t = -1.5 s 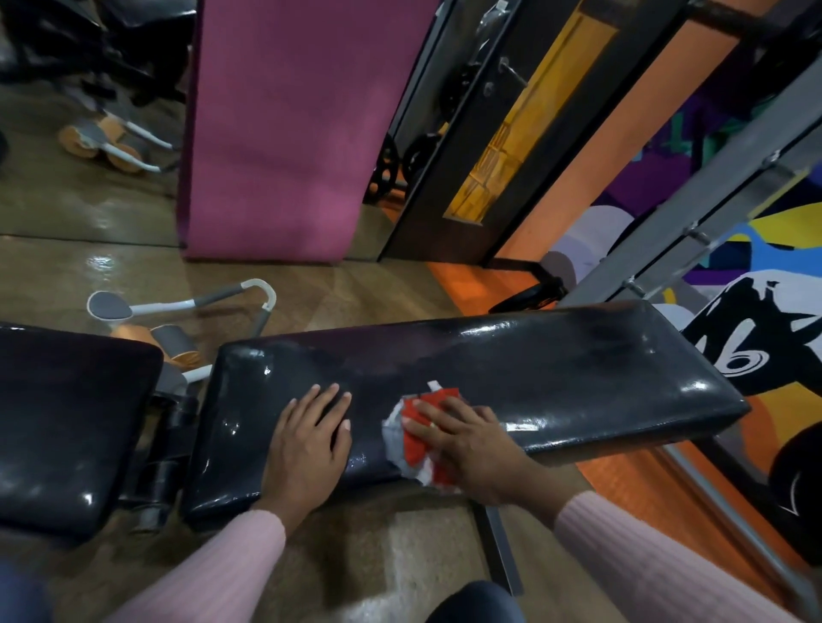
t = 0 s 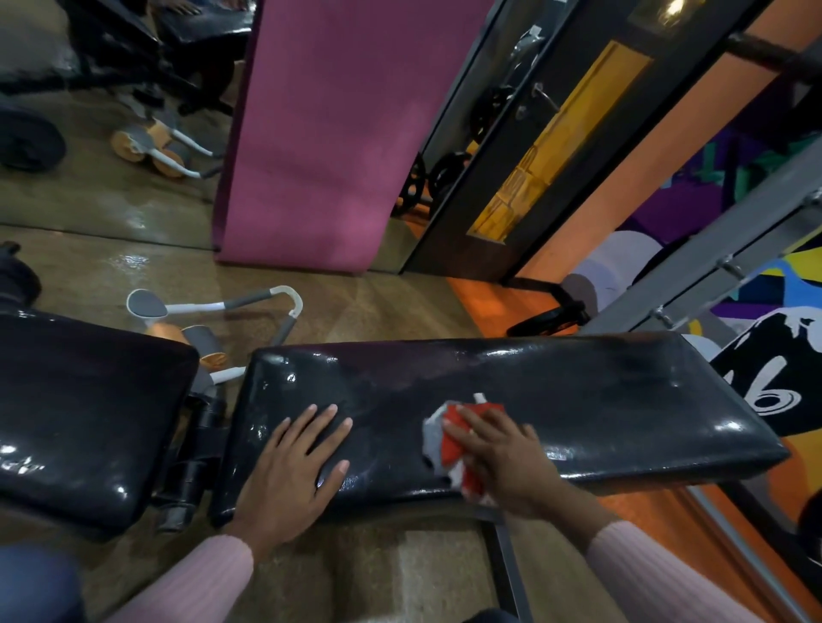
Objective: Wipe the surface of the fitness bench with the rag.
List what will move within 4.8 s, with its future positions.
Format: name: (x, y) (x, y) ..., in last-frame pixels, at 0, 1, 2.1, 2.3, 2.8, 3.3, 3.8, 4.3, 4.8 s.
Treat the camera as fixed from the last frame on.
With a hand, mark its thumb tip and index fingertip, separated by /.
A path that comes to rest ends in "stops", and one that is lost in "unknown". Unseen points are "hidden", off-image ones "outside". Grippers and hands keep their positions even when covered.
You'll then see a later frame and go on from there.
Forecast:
red and white rag: (461, 443) (448, 424) (449, 365) (411, 385) (397, 373) (380, 373) (377, 363) (361, 365) (369, 377)
left hand: (342, 459)/(344, 420) (342, 459)/(344, 420) (344, 446)/(346, 418) (340, 446)/(344, 416) (339, 445)/(343, 417) (340, 444)/(344, 416) (339, 445)/(345, 416) (342, 445)/(346, 415) (391, 375)/(389, 347)
right hand: (463, 470)/(445, 417) (451, 442)/(431, 399) (446, 371)/(441, 345) (405, 397)/(395, 364) (397, 380)/(384, 354) (379, 385)/(366, 355) (376, 367)/(368, 341) (358, 376)/(350, 343) (428, 362)/(425, 342)

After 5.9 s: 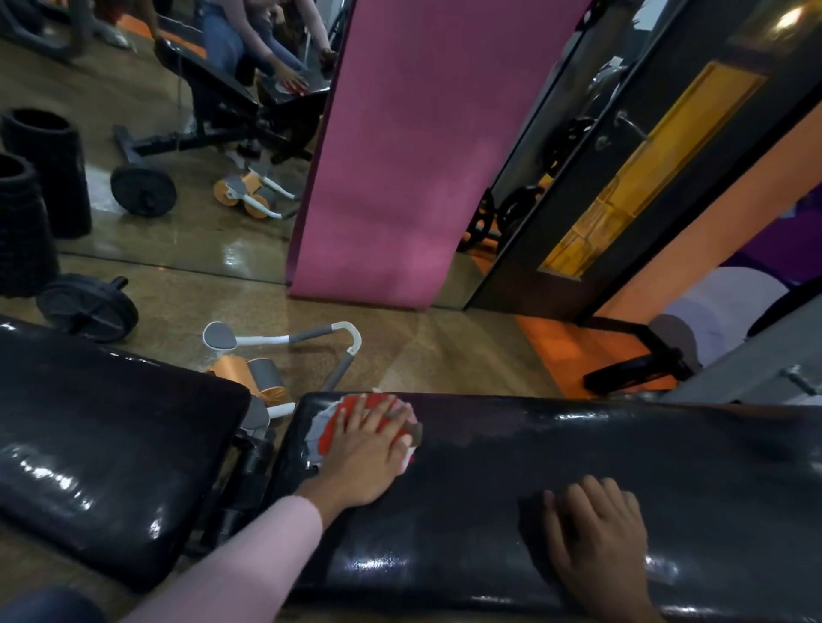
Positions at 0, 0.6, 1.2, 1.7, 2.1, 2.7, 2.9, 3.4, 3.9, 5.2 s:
red and white rag: (363, 433) (389, 428) (373, 424) (374, 431) (418, 436) (351, 416) (349, 446) (353, 447) (351, 451) (386, 454)
left hand: (405, 433)/(405, 398) (433, 427)/(431, 395) (413, 424)/(401, 389) (408, 437)/(391, 397) (454, 444)/(447, 407) (394, 410)/(377, 392) (389, 443)/(378, 411) (392, 447)/(383, 414) (391, 452)/(380, 420) (430, 456)/(425, 423)
right hand: (554, 486)/(571, 518) (564, 511)/(565, 503) (551, 520)/(533, 474) (551, 527)/(536, 477) (552, 527)/(537, 477) (536, 532)/(498, 473) (534, 529)/(500, 471) (525, 523)/(484, 474) (529, 526)/(489, 471) (503, 523)/(491, 469)

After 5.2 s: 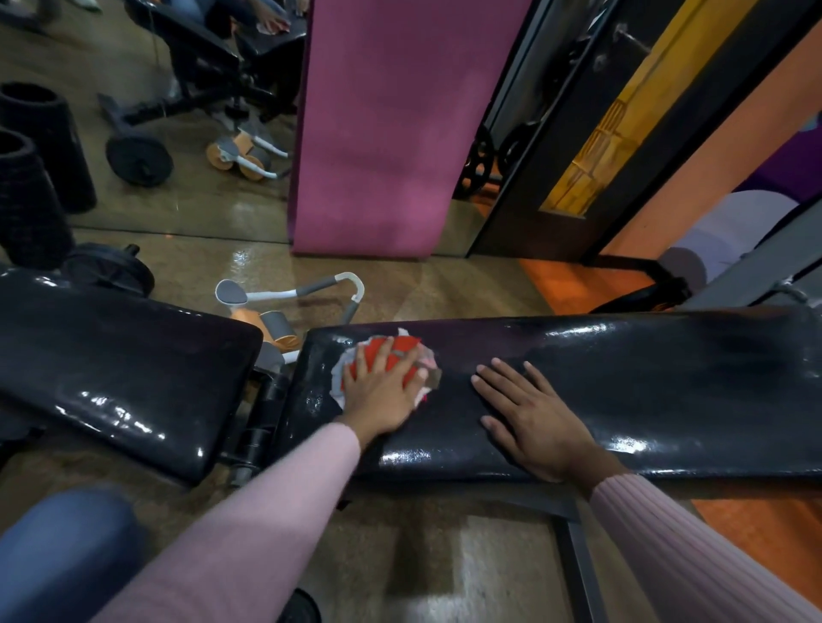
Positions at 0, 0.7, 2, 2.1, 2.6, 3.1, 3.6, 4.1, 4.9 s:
red and white rag: (384, 370) (351, 398) (370, 434) (422, 419) (392, 436) (321, 389) (405, 342) (370, 394) (399, 409)
left hand: (421, 369)/(417, 344) (385, 392)/(378, 363) (416, 443)/(414, 412) (470, 434)/(470, 401) (438, 460)/(441, 427) (347, 381)/(346, 358) (441, 338)/(441, 322) (412, 407)/(419, 380) (443, 438)/(451, 408)
right hand: (485, 414)/(476, 375) (495, 408)/(479, 373) (500, 403)/(483, 365) (500, 403)/(484, 366) (501, 403)/(484, 365) (502, 404)/(484, 364) (502, 402)/(483, 367) (493, 407)/(473, 368) (486, 412)/(474, 369)

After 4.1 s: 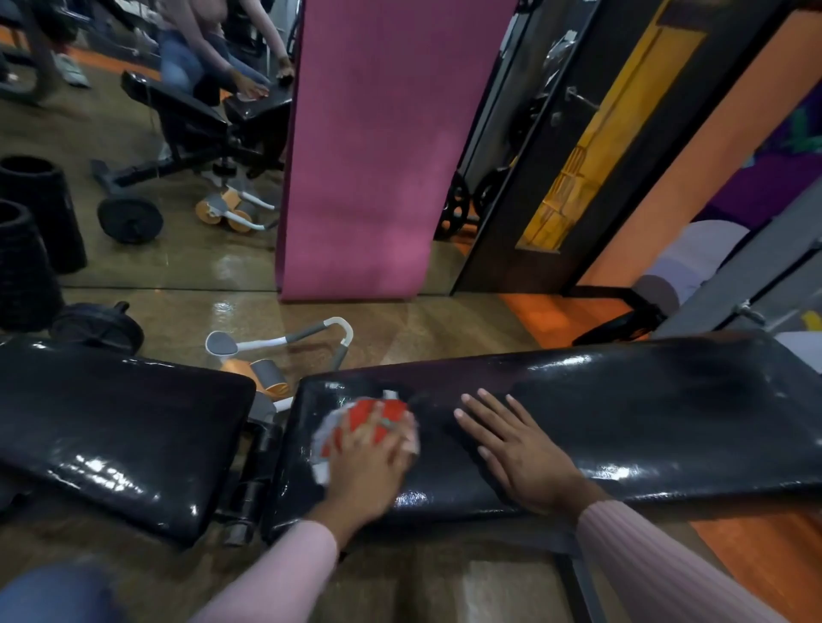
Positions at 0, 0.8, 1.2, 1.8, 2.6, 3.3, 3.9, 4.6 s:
red and white rag: (365, 438) (393, 451) (389, 413) (326, 439) (188, 468) (160, 443) (152, 478) (190, 423)
left hand: (405, 448)/(411, 422) (437, 477)/(443, 447) (408, 429)/(403, 387) (327, 463)/(322, 416) (113, 422)/(129, 399) (75, 403)/(64, 366) (57, 394)/(51, 364) (48, 388)/(41, 359)
right hand: (482, 444)/(462, 406) (477, 449)/(463, 407) (376, 455)/(367, 401) (309, 484)/(308, 409) (193, 476)/(191, 458) (129, 456)/(165, 410) (139, 496)/(162, 449) (170, 430)/(191, 397)

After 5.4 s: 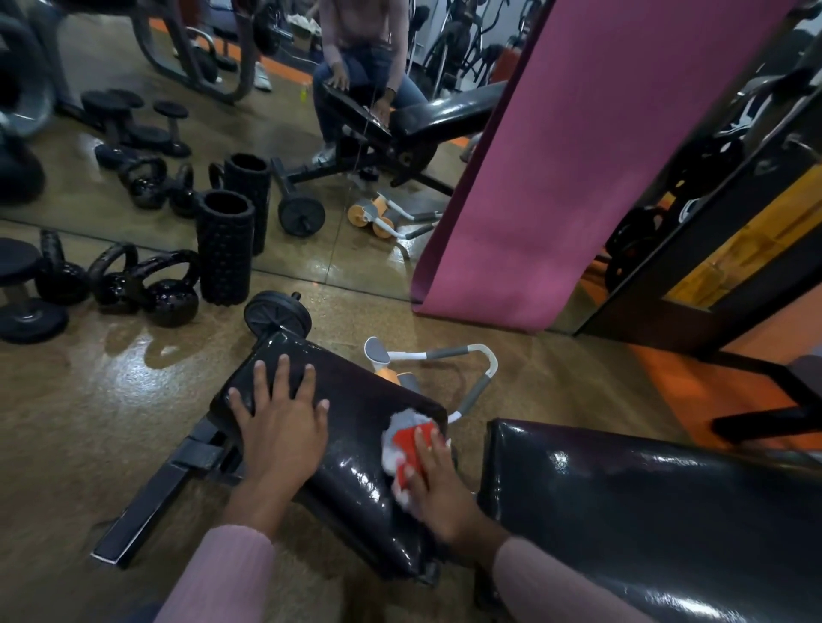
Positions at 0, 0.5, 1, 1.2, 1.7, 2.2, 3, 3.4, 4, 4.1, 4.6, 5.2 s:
red and white rag: (415, 456) (421, 445) (416, 408) (377, 397) (366, 390) (326, 366) (304, 357) (313, 364) (269, 351) (270, 368) (295, 381) (343, 421)
left hand: (326, 392)/(307, 355) (320, 394)/(304, 356) (320, 389)/(304, 352) (320, 386)/(304, 349) (310, 382)/(299, 348) (298, 379)/(293, 349) (272, 378)/(257, 346) (256, 386)/(244, 347) (216, 387)/(216, 352) (221, 383)/(214, 350) (254, 378)/(256, 370) (298, 463)/(247, 382)
right hand: (404, 465)/(416, 421) (410, 454)/(415, 422) (409, 412)/(414, 387) (355, 398)/(365, 369) (349, 395)/(355, 371) (300, 372)/(312, 348) (297, 346)/(300, 325) (312, 358)/(311, 331) (260, 362)/(257, 335) (255, 405)/(233, 368) (285, 417)/(272, 376) (338, 442)/(330, 399)

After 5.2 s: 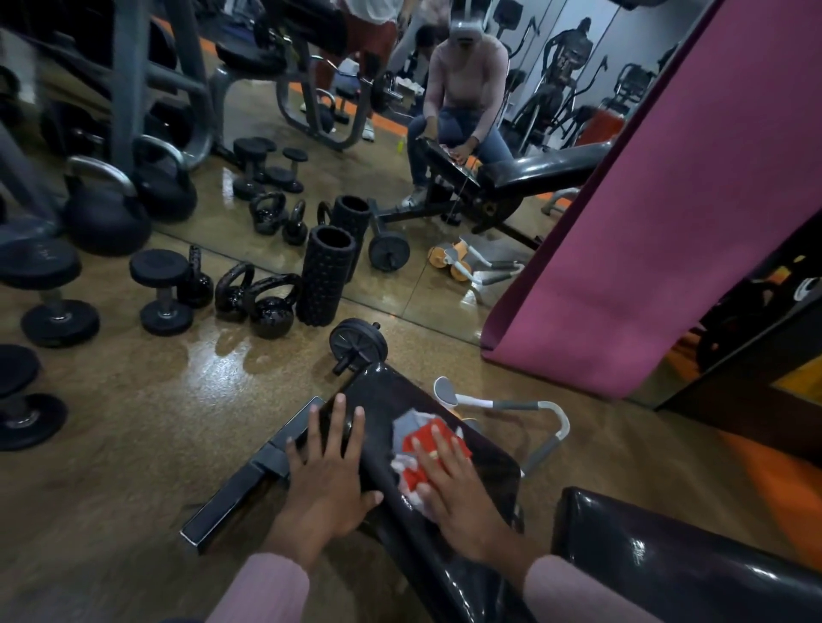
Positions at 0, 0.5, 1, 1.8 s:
red and white rag: (428, 457) (417, 481) (410, 475) (478, 489)
left hand: (383, 490)/(352, 404) (392, 501)/(346, 391) (395, 516)/(370, 395) (369, 470)/(377, 399)
right hand: (422, 477)/(417, 434) (408, 511)/(398, 468) (388, 513)/(380, 468) (471, 495)/(466, 449)

